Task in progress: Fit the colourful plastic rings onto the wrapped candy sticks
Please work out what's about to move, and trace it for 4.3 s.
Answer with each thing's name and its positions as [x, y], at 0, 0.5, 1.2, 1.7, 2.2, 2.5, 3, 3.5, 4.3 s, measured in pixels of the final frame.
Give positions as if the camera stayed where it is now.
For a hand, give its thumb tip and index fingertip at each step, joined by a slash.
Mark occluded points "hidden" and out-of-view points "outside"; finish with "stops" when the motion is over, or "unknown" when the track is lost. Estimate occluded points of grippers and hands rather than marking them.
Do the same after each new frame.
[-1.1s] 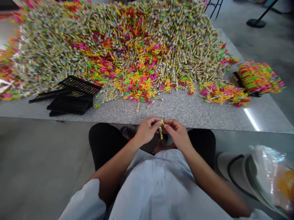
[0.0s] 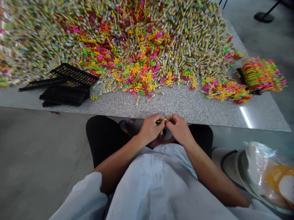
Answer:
yellow-green wrapped candy stick: [163, 130] [160, 127] [160, 127] [162, 126] [164, 127] [164, 126] [165, 124] hidden hidden
wrapped candy stick: [159, 93] [159, 93] [159, 93] [159, 93] [159, 93] [159, 93] [159, 93] [159, 93] [169, 98]
left hand: [164, 122]/[165, 124] [161, 117]/[161, 118] [162, 116]/[162, 117] [161, 119]/[161, 120] [163, 118]/[163, 119] [162, 118]/[162, 118] [160, 116]/[161, 114] [132, 99]/[133, 98] [138, 86]/[139, 75]
right hand: [166, 122]/[166, 123] [164, 121]/[162, 118] [164, 120]/[164, 119] [164, 123]/[164, 123] [166, 121]/[166, 120] [165, 120]/[165, 118] [171, 116]/[169, 116] unknown

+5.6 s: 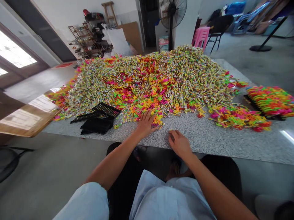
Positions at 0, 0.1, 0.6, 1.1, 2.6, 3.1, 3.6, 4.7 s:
wrapped candy stick: [171, 130] [169, 131] [173, 131] [187, 132] [175, 135] [175, 138] [179, 137] hidden
bunch of yellow, green and orange rings: hidden hidden hidden hidden [168, 134] [171, 135] [175, 134] hidden
left hand: [156, 126]/[155, 114] [156, 128]/[155, 116] [157, 128]/[159, 121] [168, 128]/[168, 122] [168, 131]/[168, 134] [171, 133]/[170, 137] [177, 134]/[178, 137] [163, 129]/[163, 123]
right hand: [170, 137]/[169, 133] [167, 138]/[166, 134] [173, 135]/[172, 131] [186, 135]/[183, 133] [177, 135]/[174, 134] [176, 138]/[173, 137] [181, 134]/[177, 132] [172, 126]/[172, 124]

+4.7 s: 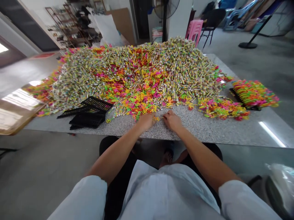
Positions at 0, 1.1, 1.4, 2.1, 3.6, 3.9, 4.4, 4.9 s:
wrapped candy stick: [164, 116] [166, 123] [167, 123] [166, 124] [189, 118] hidden hidden hidden
bunch of yellow and pink rings: [156, 119] [162, 120] [162, 121] [162, 123] [185, 117] hidden hidden hidden
wrapped candy stick: hidden hidden hidden hidden hidden hidden [158, 106] [166, 112]
bunch of yellow and orange rings: hidden hidden hidden hidden hidden hidden [152, 104] [147, 114]
left hand: [155, 121]/[155, 116] [162, 120]/[160, 122] [162, 120]/[162, 121] [163, 121]/[161, 124] [161, 119]/[160, 117] [151, 110]/[150, 106] [154, 105]/[153, 105] [148, 111]/[146, 111]
right hand: [164, 119]/[164, 117] [167, 123]/[169, 122] [168, 123]/[168, 121] [166, 126]/[166, 123] [189, 117]/[188, 116] [191, 107]/[192, 104] [159, 107]/[160, 106] [164, 111]/[164, 111]

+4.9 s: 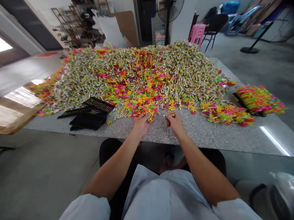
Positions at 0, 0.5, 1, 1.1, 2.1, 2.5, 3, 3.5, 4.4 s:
wrapped candy stick: [169, 116] [166, 123] [167, 123] [167, 124] [171, 126] [170, 129] [170, 133] [169, 135] hidden
bunch of yellow and orange rings: [150, 117] [159, 122] [160, 123] [161, 123] [163, 126] [163, 129] [163, 134] [163, 137] hidden
left hand: [151, 114]/[149, 114] [158, 120]/[156, 121] [161, 120]/[159, 122] [161, 120]/[159, 121] [164, 125]/[164, 126] [165, 128]/[164, 131] [166, 127]/[166, 130] [167, 130]/[167, 135] [150, 118]/[150, 117]
right hand: [167, 114]/[167, 115] [164, 123]/[165, 123] [165, 124]/[167, 124] [165, 125]/[166, 125] [169, 126]/[170, 125] [167, 131]/[167, 129] [166, 134]/[166, 132] [166, 136]/[166, 135] [158, 114]/[158, 112]

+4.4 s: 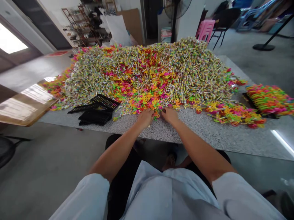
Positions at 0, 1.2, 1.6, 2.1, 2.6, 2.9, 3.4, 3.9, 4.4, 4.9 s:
wrapped candy stick: [161, 110] [170, 122] [170, 124] [169, 124] [168, 126] [168, 128] [168, 126] [172, 127] hidden hidden
bunch of pink, yellow and orange rings: [155, 114] [161, 124] [163, 124] [164, 122] [165, 122] [166, 123] [165, 123] [168, 126] hidden hidden
left hand: [154, 116]/[154, 115] [162, 122]/[162, 123] [164, 122]/[164, 122] [164, 120]/[165, 122] [165, 121]/[165, 124] [166, 121]/[165, 125] [165, 124]/[165, 126] [168, 125]/[170, 127] [157, 120]/[156, 117] [158, 116]/[157, 115]
right hand: [162, 112]/[163, 111] [169, 121]/[170, 121] [170, 123]/[169, 124] [172, 122]/[170, 122] [169, 124]/[168, 127] [168, 126]/[168, 128] [169, 123]/[168, 125] [172, 126]/[171, 127] [169, 119]/[168, 118] [176, 112]/[177, 109]

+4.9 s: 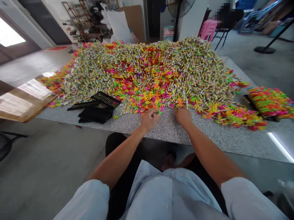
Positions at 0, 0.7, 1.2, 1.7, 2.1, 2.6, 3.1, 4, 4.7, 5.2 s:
wrapped candy stick: hidden [170, 121] [170, 124] [170, 123] [170, 124] [171, 124] [171, 126] [172, 130] [174, 131] [176, 130]
bunch of pink, green and orange rings: [157, 113] [158, 121] [162, 121] [162, 122] [162, 123] [163, 123] [165, 124] [167, 127] [170, 129] [171, 127]
left hand: [160, 115]/[159, 114] [158, 115]/[163, 117] [163, 121]/[168, 120] [162, 124]/[168, 122] [163, 126]/[170, 124] [165, 126]/[170, 123] [167, 127]/[167, 123] [166, 130]/[163, 132] [172, 130]/[173, 129] [174, 127]/[173, 128]
right hand: [178, 112]/[179, 109] [172, 122]/[173, 121] [168, 124]/[168, 123] [170, 124]/[170, 126] [171, 124]/[172, 127] [173, 124]/[173, 125] [173, 125]/[174, 126] [171, 128]/[171, 129] [175, 130]/[176, 131] [176, 127]/[178, 128]

